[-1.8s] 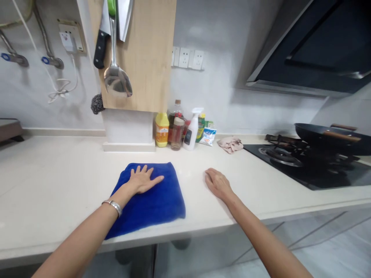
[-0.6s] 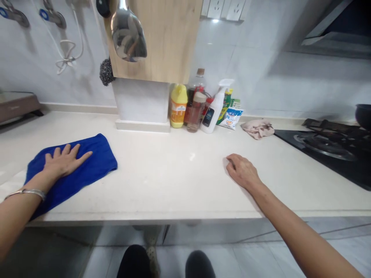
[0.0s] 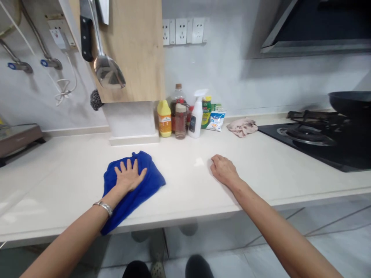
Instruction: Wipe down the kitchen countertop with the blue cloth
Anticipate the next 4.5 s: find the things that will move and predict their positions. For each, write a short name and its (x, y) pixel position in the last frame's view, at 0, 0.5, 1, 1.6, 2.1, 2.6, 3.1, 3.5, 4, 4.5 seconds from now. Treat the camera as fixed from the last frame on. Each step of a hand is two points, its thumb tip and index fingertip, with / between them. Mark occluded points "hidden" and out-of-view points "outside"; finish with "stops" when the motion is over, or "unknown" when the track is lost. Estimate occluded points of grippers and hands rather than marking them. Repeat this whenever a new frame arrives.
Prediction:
blue cloth: (131, 187) (188, 183) (228, 173) (218, 172) (224, 175) (283, 174) (316, 168) (292, 153) (273, 144) (237, 147)
left hand: (145, 169)/(136, 160) (204, 169)/(192, 157) (229, 163)/(228, 154) (215, 160)/(211, 153) (173, 157)/(172, 151) (174, 161)/(173, 153) (171, 165)/(173, 156) (172, 168)/(175, 157) (177, 169)/(178, 156) (179, 168)/(177, 156)
right hand: (214, 164)/(212, 162) (226, 154)/(219, 149) (228, 156)/(218, 152) (238, 160)/(232, 157) (209, 176)/(206, 163) (270, 172)/(264, 161) (296, 161)/(291, 153) (273, 147)/(274, 142) (255, 139)/(261, 136) (219, 142)/(227, 138)

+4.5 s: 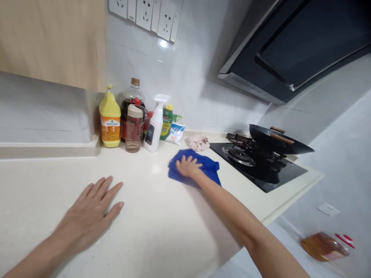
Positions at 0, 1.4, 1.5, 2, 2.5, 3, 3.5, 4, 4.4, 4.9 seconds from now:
blue cloth: (194, 168) (170, 211) (167, 217) (139, 199) (117, 185) (105, 208) (83, 248) outside outside outside
left hand: (119, 207)/(121, 184) (94, 207)/(97, 183) (65, 209)/(72, 183) unknown

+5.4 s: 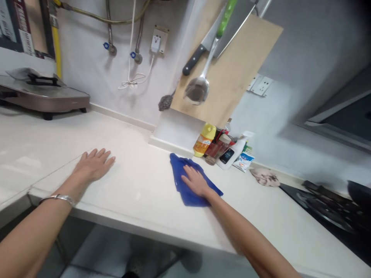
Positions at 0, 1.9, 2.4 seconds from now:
blue cloth: (193, 182) (174, 215) (202, 228)
left hand: (115, 159)/(110, 152) (115, 159)/(109, 150) (129, 165)/(121, 157)
right hand: (182, 177)/(184, 168) (162, 237)/(155, 218) (200, 250)/(191, 224)

